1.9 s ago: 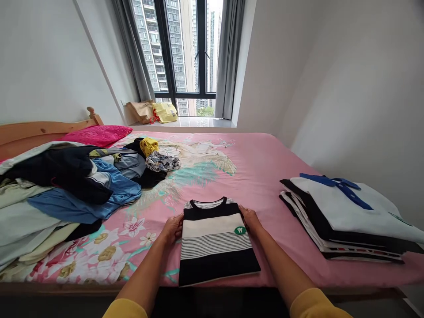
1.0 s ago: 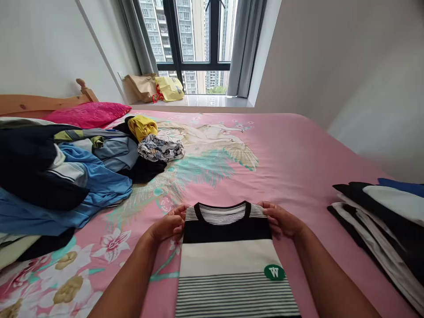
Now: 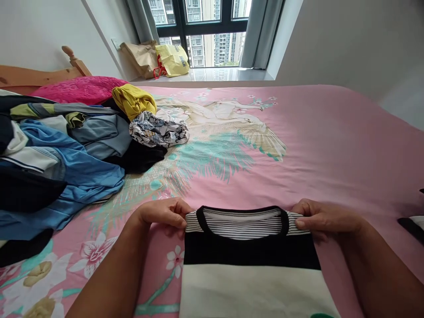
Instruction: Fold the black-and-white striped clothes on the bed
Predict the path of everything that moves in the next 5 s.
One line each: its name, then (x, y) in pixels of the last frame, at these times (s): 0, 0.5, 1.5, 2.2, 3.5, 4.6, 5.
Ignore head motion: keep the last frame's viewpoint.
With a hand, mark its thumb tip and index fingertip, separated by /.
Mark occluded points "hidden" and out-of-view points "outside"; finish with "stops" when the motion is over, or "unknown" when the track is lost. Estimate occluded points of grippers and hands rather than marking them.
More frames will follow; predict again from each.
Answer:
black-and-white striped shirt: (250, 281) (250, 281) (249, 282) (246, 278) (247, 281) (254, 311) outside
left hand: (186, 228)/(187, 235) (191, 230)/(194, 237) (182, 232)/(180, 237) (186, 228)/(187, 231) (182, 229)/(177, 235) (186, 215)/(184, 208) outside/(236, 281)
right hand: (298, 225)/(313, 237) (297, 223)/(307, 239) (309, 226)/(311, 238) (298, 220)/(296, 230) (294, 218)/(300, 231) (293, 211)/(296, 209) (295, 306)/(294, 260)

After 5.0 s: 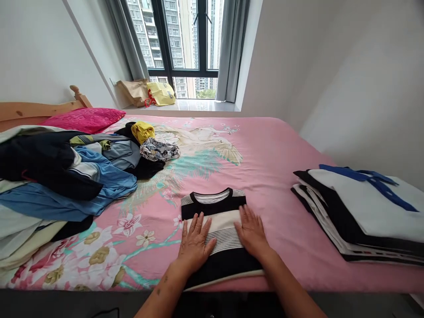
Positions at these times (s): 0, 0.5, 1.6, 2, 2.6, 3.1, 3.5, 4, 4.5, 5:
left hand: (212, 236)/(211, 217) (224, 267)/(226, 238) (183, 205)/(185, 197) (180, 205)/(186, 203) (184, 204)/(186, 204) (182, 200)/(181, 200) (179, 202)/(179, 202) (182, 202)/(183, 204) (188, 225)/(200, 220) (186, 199)/(187, 203)
right hand: (235, 222)/(238, 208) (243, 198)/(245, 202) (232, 225)/(237, 210) (232, 224)/(236, 210) (237, 197)/(238, 190) (233, 199)/(234, 193) (234, 199)/(237, 191) stops

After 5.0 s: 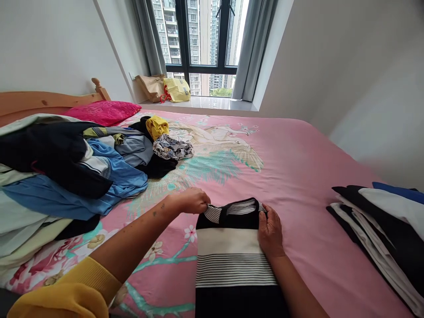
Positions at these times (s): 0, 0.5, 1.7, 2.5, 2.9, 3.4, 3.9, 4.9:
black-and-white striped shirt: (233, 257) (234, 257) (239, 255) (239, 253) (238, 257) (238, 257) (238, 257) (244, 257)
left hand: (202, 207)/(203, 213) (197, 210)/(198, 213) (199, 209)/(199, 211) (198, 211)/(198, 214) (202, 221)/(205, 217) (226, 249)/(217, 221) (202, 219)/(196, 205) (212, 317)/(200, 316)
right hand: (262, 213)/(262, 204) (267, 212)/(268, 204) (271, 206)/(270, 205) (264, 202)/(271, 205) (264, 233)/(258, 226) (253, 245)/(255, 224) (261, 223)/(268, 212) (301, 303)/outside

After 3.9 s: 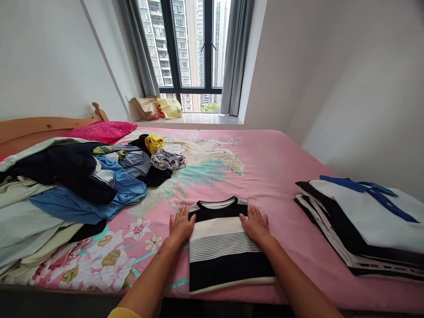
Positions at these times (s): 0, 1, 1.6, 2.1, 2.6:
black-and-white striped shirt: (225, 240) (228, 240) (231, 251) (226, 250) (226, 250)
left hand: (195, 215)/(190, 205) (203, 281)/(194, 285) (198, 298)/(189, 317) (217, 255)/(211, 235) (217, 247)/(210, 225)
right hand: (241, 214)/(247, 205) (268, 265)/(282, 284) (279, 292)/(287, 311) (235, 250)/(236, 232) (239, 239)/(242, 223)

